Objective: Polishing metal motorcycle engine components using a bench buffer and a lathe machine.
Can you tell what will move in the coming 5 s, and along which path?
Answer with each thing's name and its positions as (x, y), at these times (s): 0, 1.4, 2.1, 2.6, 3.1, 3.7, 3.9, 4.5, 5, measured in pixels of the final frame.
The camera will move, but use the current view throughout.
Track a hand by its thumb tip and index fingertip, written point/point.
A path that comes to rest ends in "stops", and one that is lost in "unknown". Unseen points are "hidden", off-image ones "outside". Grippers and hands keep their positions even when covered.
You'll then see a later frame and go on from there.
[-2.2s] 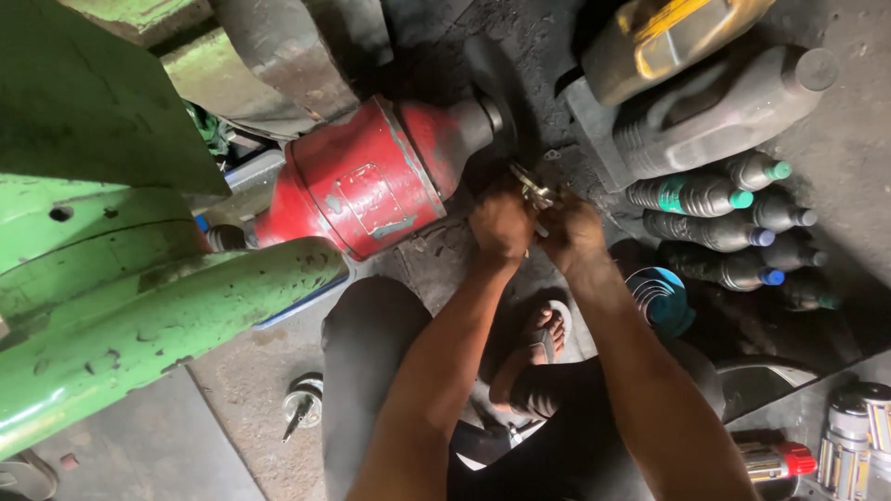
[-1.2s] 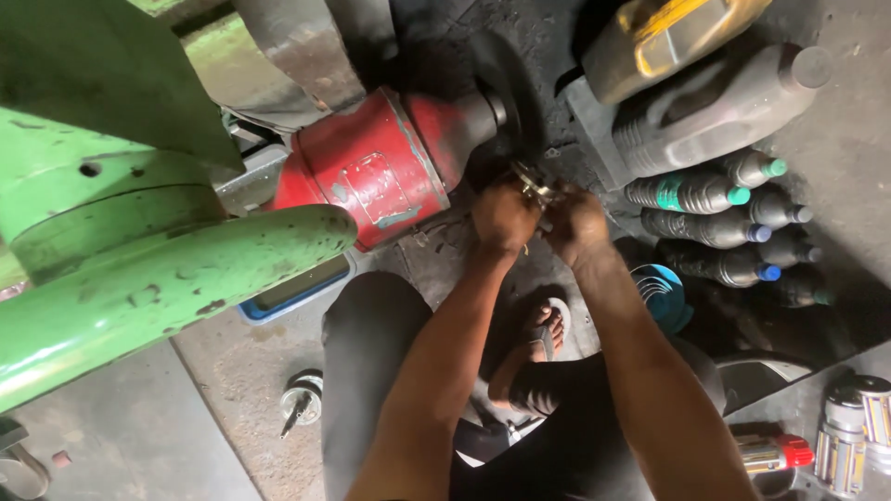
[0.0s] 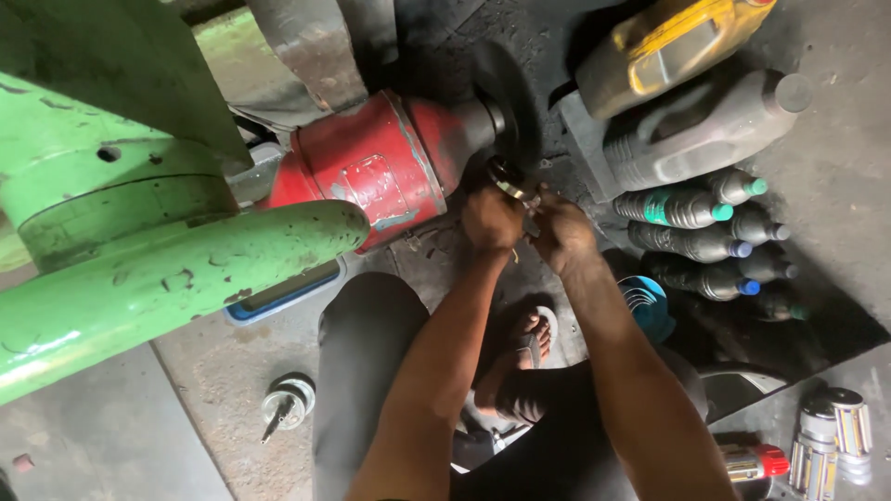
metal crankshaft half with disc and shaft: (511, 185) (546, 205) (544, 192) (539, 190) (536, 182) (544, 187) (540, 185) (536, 182) (559, 183)
left hand: (523, 195)/(510, 199) (558, 223)/(545, 214) (547, 209)/(538, 202) (541, 209)/(533, 201) (545, 197)/(545, 182) (555, 197)/(548, 188) (549, 194)/(543, 189) (549, 196)/(543, 185) (565, 198)/(562, 187)
right hand: (542, 195)/(536, 183) (574, 199)/(561, 198) (565, 194)/(556, 184) (573, 189)/(558, 183) (579, 189)/(568, 181) (574, 185)/(565, 187) (574, 184)/(567, 180) (576, 187)/(566, 186) (602, 179)/(589, 176)

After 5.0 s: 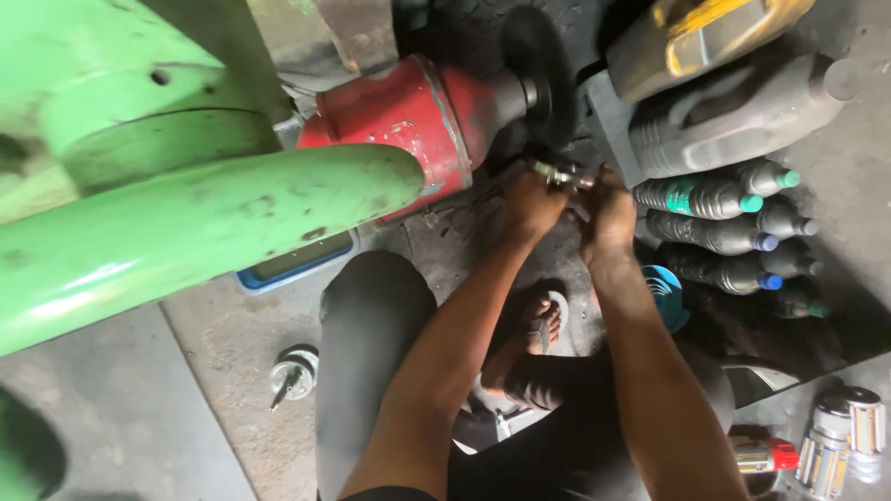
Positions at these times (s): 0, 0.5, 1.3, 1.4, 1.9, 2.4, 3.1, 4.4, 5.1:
metal crankshaft half with disc and shaft: (557, 174) (552, 185) (566, 180) (565, 180) (564, 180) (542, 178) (566, 182) (562, 183) (573, 183)
left hand: (563, 190)/(560, 178) (562, 198)/(553, 202) (581, 197)/(579, 185) (580, 199)/(583, 187) (580, 195)/(583, 187) (558, 191)/(556, 181) (579, 200)/(581, 187) (570, 201)/(566, 189) (559, 208)/(556, 204)
right hand: (601, 171)/(588, 168) (579, 182)/(566, 176) (593, 184)/(594, 183) (592, 184)/(592, 182) (591, 180)/(588, 184) (570, 186)/(569, 181) (602, 190)/(595, 190) (588, 190)/(585, 192) (574, 208)/(591, 207)

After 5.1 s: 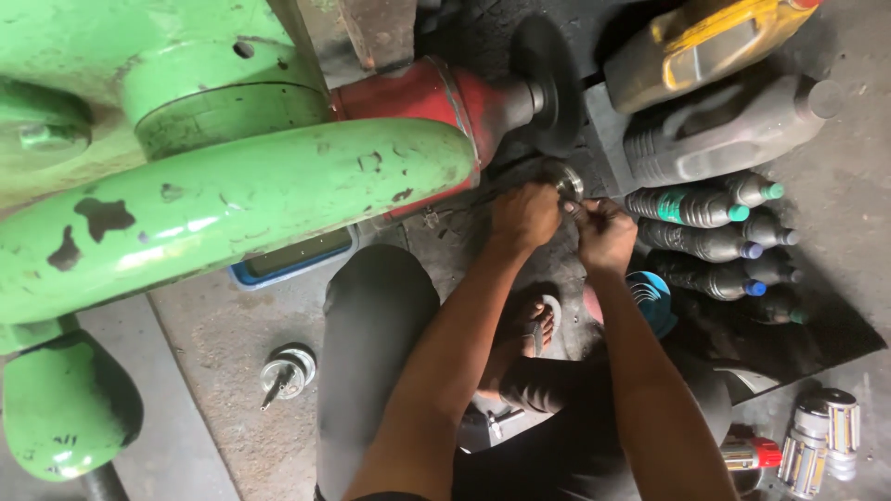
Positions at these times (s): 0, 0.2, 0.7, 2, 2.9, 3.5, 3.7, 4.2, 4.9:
left hand: (550, 207)/(547, 204) (548, 209)/(545, 209) (560, 209)/(557, 205) (559, 214)/(553, 202) (552, 209)/(544, 203) (565, 198)/(552, 195) (563, 201)/(551, 205) (560, 197)/(554, 204) (565, 191)/(556, 201)
right hand: (565, 207)/(580, 207) (564, 197)/(579, 201) (573, 197)/(587, 201) (571, 183)/(589, 177) (566, 188)/(581, 183) (573, 198)/(582, 190) (576, 197)/(582, 191) (568, 187)/(584, 179) (577, 191)/(588, 185)

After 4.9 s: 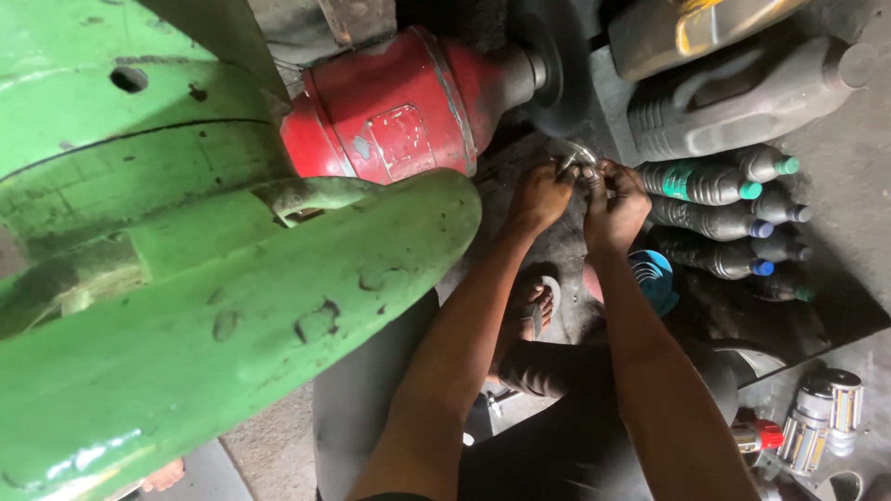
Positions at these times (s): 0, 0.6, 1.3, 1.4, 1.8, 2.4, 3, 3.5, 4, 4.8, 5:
metal crankshaft half with disc and shaft: (575, 157) (577, 155) (571, 151) (572, 150) (582, 156) (572, 142) (579, 124) (549, 123) (562, 122) (560, 125) (560, 131)
left hand: (574, 167)/(564, 177) (576, 163)/(567, 174) (573, 159)/(567, 171) (572, 158)/(568, 169) (559, 150)/(556, 164) (559, 155)/(557, 149) (557, 141)/(558, 134) (526, 134)/(535, 133) (543, 142)/(545, 138) (545, 144)/(548, 142) (537, 140)/(540, 132)
right hand: (590, 169)/(601, 161) (584, 157)/(610, 157) (588, 146)/(601, 156) (587, 148)/(601, 155) (597, 152)/(595, 146) (570, 159)/(579, 136) (566, 146)/(578, 119) (554, 143)/(558, 131) (558, 140)/(564, 126) (562, 147)/(564, 132) (569, 144)/(569, 131)

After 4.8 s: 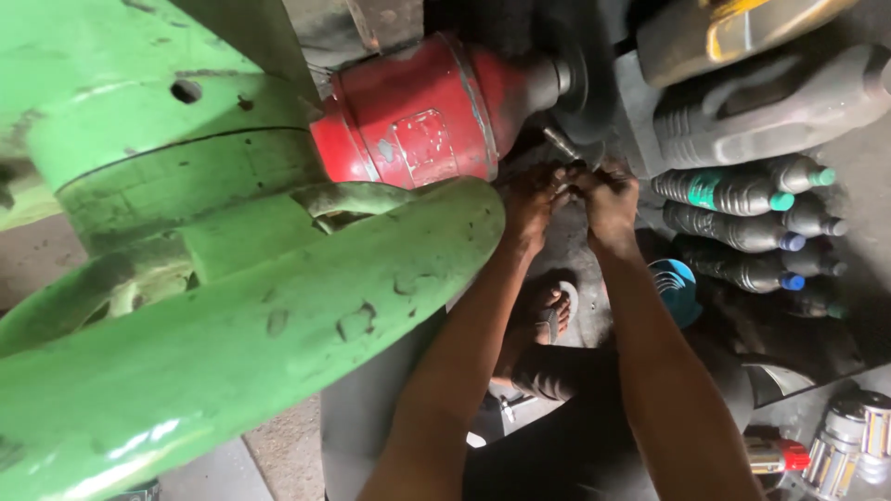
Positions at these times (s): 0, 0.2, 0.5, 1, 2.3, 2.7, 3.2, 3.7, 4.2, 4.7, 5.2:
metal crankshaft half with disc and shaft: (575, 152) (575, 158) (583, 147) (573, 151) (562, 160) (592, 151) (574, 164) (573, 168) (586, 149) (584, 158) (576, 171)
left hand: (559, 170)/(563, 167) (551, 165)/(554, 157) (563, 167)/(568, 155) (551, 166)/(555, 159) (550, 173)/(559, 167) (578, 163)/(579, 160) (557, 169)/(557, 167) (552, 170)/(562, 172) (573, 169)/(584, 166) (565, 166)/(569, 162) (555, 172)/(559, 179)
right hand: (578, 175)/(579, 160) (585, 173)/(585, 160) (575, 167)/(581, 151) (580, 174)/(579, 162) (573, 175)/(568, 171) (596, 164)/(605, 156) (592, 174)/(596, 159) (594, 177)/(593, 166) (588, 171)/(592, 155) (598, 176)/(596, 164) (592, 182)/(586, 172)

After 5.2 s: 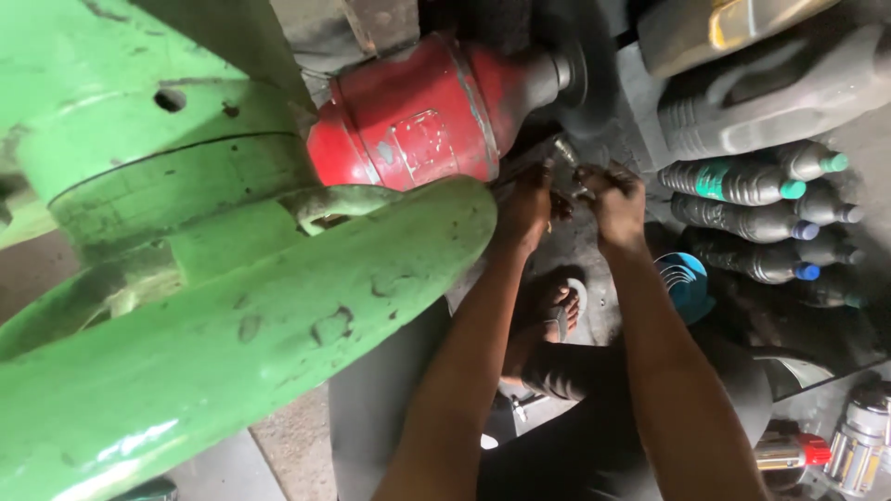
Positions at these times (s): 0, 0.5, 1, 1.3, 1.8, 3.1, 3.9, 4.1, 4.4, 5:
metal crankshaft half with disc and shaft: (572, 166) (580, 146) (596, 152) (581, 164) (559, 182) (562, 165) (570, 160) (556, 173) (567, 156) (551, 166)
left hand: (551, 166)/(557, 174) (570, 163)/(582, 163) (576, 164)/(582, 161) (567, 165)/(564, 165) (535, 163)/(546, 158) (534, 149)/(574, 151) (534, 141)/(578, 136) (523, 158)/(558, 158) (538, 136)/(581, 134) (522, 147)/(563, 145)
right hand: (588, 176)/(583, 166) (582, 166)/(583, 157) (598, 168)/(600, 157) (594, 177)/(587, 165) (606, 185)/(597, 173) (607, 110)/(600, 109) (611, 102)/(606, 97) (593, 120)/(585, 117) (606, 105)/(597, 97) (592, 119)/(584, 113)

